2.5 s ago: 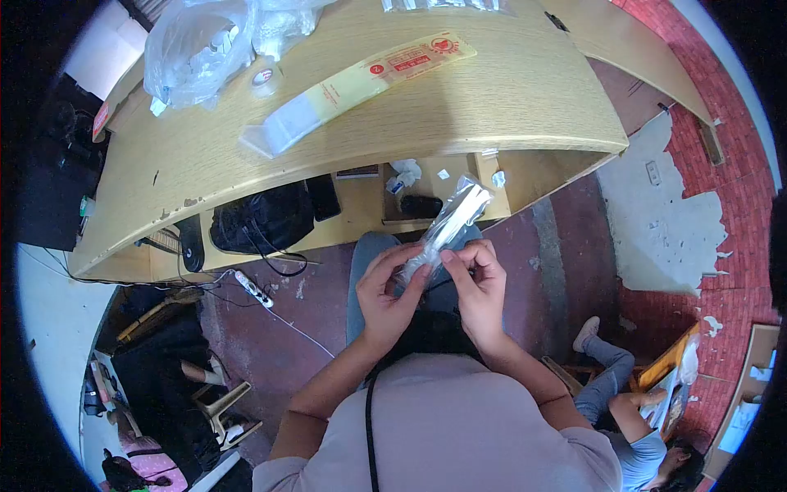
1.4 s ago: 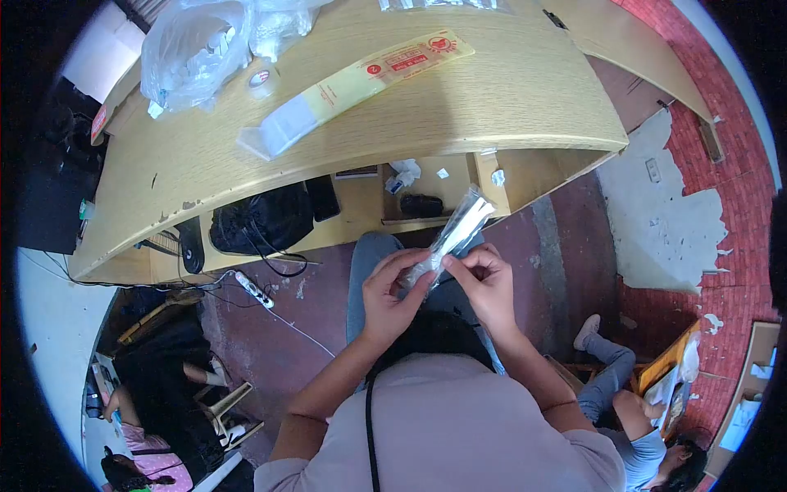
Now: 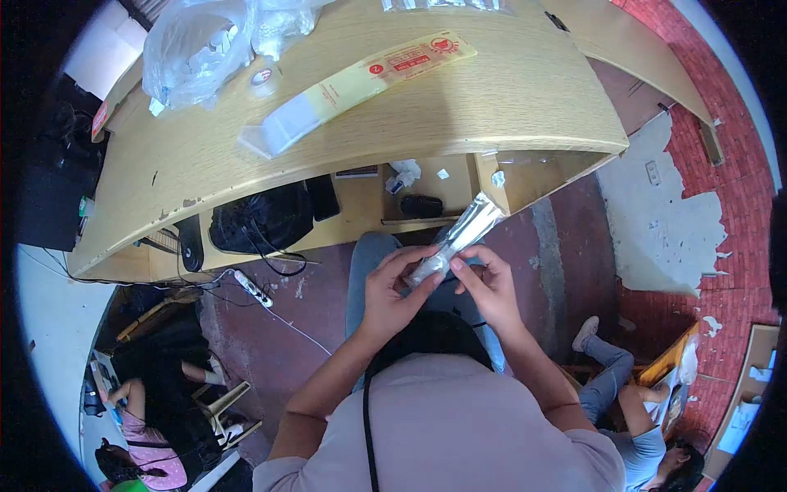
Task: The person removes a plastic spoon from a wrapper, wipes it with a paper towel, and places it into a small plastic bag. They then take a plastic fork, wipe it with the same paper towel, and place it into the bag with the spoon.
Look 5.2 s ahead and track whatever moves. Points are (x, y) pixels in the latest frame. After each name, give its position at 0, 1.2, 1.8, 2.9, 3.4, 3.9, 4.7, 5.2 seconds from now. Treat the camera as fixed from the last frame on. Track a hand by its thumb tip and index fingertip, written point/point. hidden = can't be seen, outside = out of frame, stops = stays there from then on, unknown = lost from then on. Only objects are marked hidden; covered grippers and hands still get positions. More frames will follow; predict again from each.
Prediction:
small clear plastic bag with white cutlery: (457, 240) (458, 241) (461, 244) (470, 258) (461, 241) (459, 244) (436, 236) (430, 237)
left hand: (438, 279)/(434, 251) (435, 278)/(430, 251) (439, 280)/(433, 249) (442, 286)/(419, 231) (444, 280)/(419, 234) (446, 260)/(443, 262) (454, 250)/(450, 235) (447, 244)/(446, 236)
right hand: (455, 261)/(456, 260) (457, 264)/(459, 258) (459, 258)/(458, 249) (455, 254)/(460, 245) (466, 264)/(463, 263) (470, 265)/(471, 263) (471, 266)/(478, 264) (467, 264)/(473, 258)

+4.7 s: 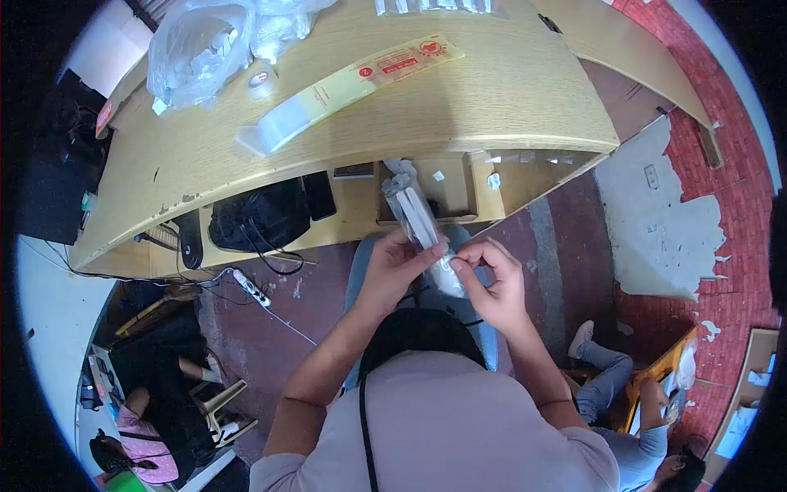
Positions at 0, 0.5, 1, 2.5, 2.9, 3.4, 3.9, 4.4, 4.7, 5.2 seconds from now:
right hand: (458, 263)/(464, 261) (454, 261)/(460, 255) (454, 256)/(460, 254) (454, 250)/(457, 251) (462, 248)/(469, 242) (457, 249)/(463, 242) (457, 248)/(461, 246) (457, 255)/(457, 252) (471, 247)/(468, 239) (464, 257)/(471, 248)

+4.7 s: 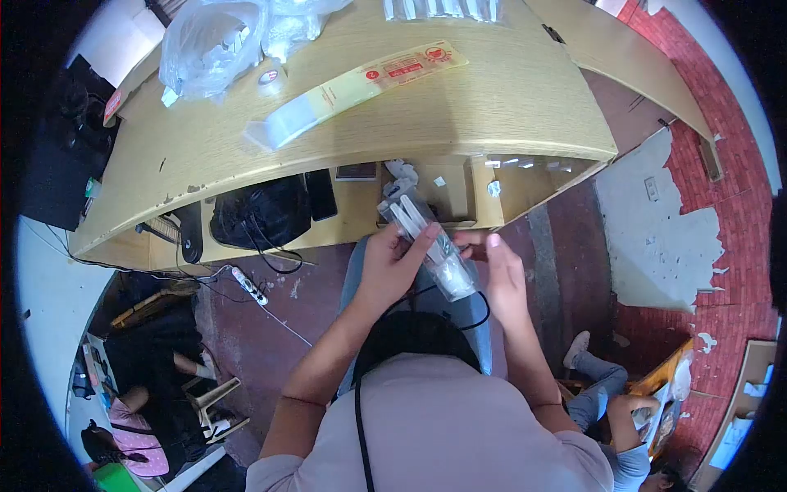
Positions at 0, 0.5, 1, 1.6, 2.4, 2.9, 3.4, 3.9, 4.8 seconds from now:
right hand: (468, 248)/(465, 240) (461, 257)/(467, 249) (457, 254)/(461, 245) (459, 250)/(461, 248) (453, 257)/(458, 249) (458, 253)/(459, 244) (453, 249)/(458, 240) (458, 244)/(453, 234) (453, 258)/(458, 251)

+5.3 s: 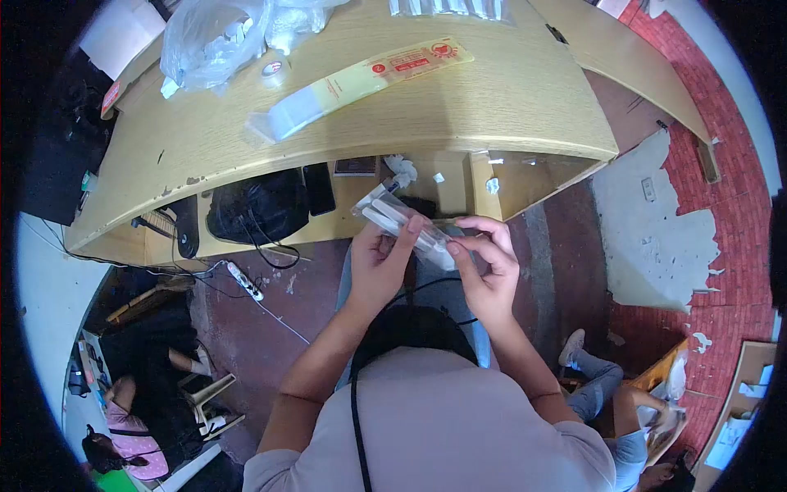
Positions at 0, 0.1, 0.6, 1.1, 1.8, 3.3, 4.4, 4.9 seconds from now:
small clear plastic bag with white cutlery: (407, 228) (408, 228) (414, 231) (417, 234) (415, 239) (420, 240) (414, 240) (429, 276)
left hand: (413, 224)/(418, 218) (414, 224)/(418, 215) (390, 214)/(406, 208) (380, 224)/(387, 218) (376, 236)/(371, 210) (355, 230)/(356, 221) (348, 238)/(352, 228) (349, 240)/(415, 261)
right hand: (455, 249)/(454, 241) (456, 247)/(455, 239) (458, 260)/(458, 257) (466, 263)/(461, 246) (469, 258)/(461, 239) (468, 255)/(470, 229) (469, 248)/(470, 225) (475, 271)/(474, 250)

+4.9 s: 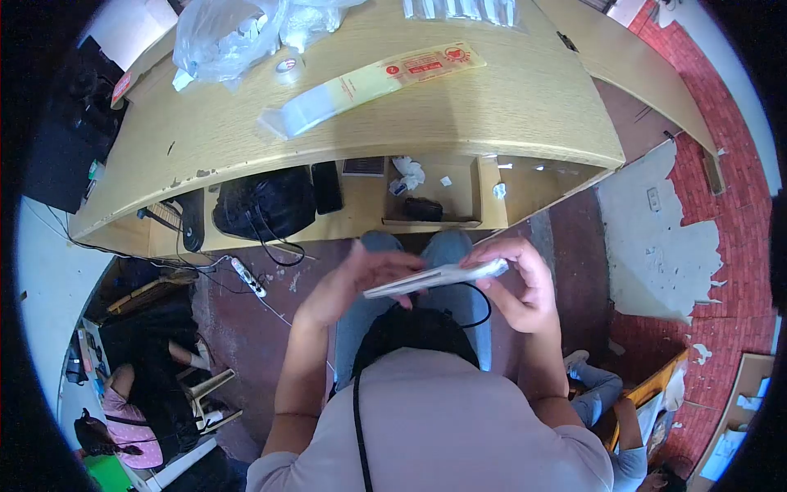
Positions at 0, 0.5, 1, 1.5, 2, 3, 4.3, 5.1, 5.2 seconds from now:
small clear plastic bag with white cutlery: (437, 277) (457, 229) (610, 72) (519, 5) (513, 5) stops
left hand: (359, 238)/(422, 262) (430, 289)/(425, 251) (459, 321)/(471, 276) (358, 304)/(356, 295) (362, 307)/(357, 300) (362, 308)/(358, 301) (186, 73)/(180, 62) (191, 67)/(177, 63) (189, 73)/(180, 70)
right hand: (482, 273)/(482, 253) (473, 276)/(479, 239) (607, 85)/(598, 87) outside/(522, 11) outside/(517, 13) (501, 14)/(510, 6) (502, 274)/(488, 279) (490, 277)/(482, 279) (489, 277)/(482, 278)

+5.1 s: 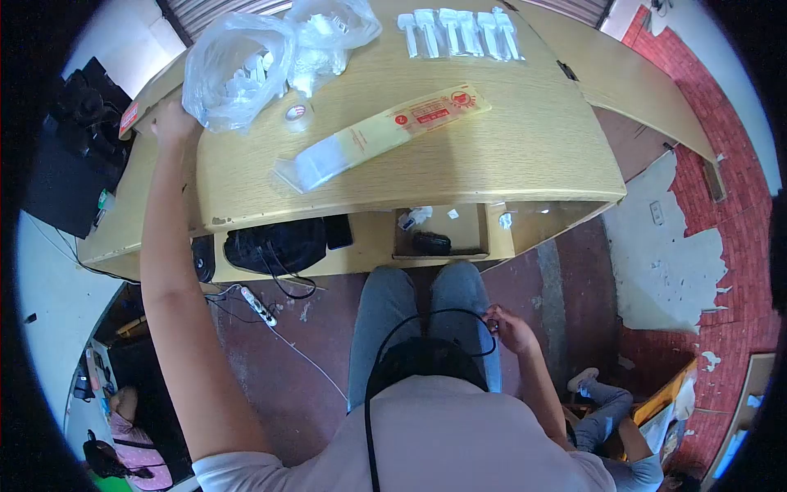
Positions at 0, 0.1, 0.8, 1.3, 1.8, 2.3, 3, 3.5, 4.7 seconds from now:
left hand: (199, 104)/(185, 99) (197, 110)/(187, 106) (177, 109)/(177, 109) (181, 113)/(176, 122) (183, 114)/(176, 116) (186, 116)/(178, 118) (185, 116)/(176, 117) (185, 115)/(176, 115) (183, 116)/(175, 122)

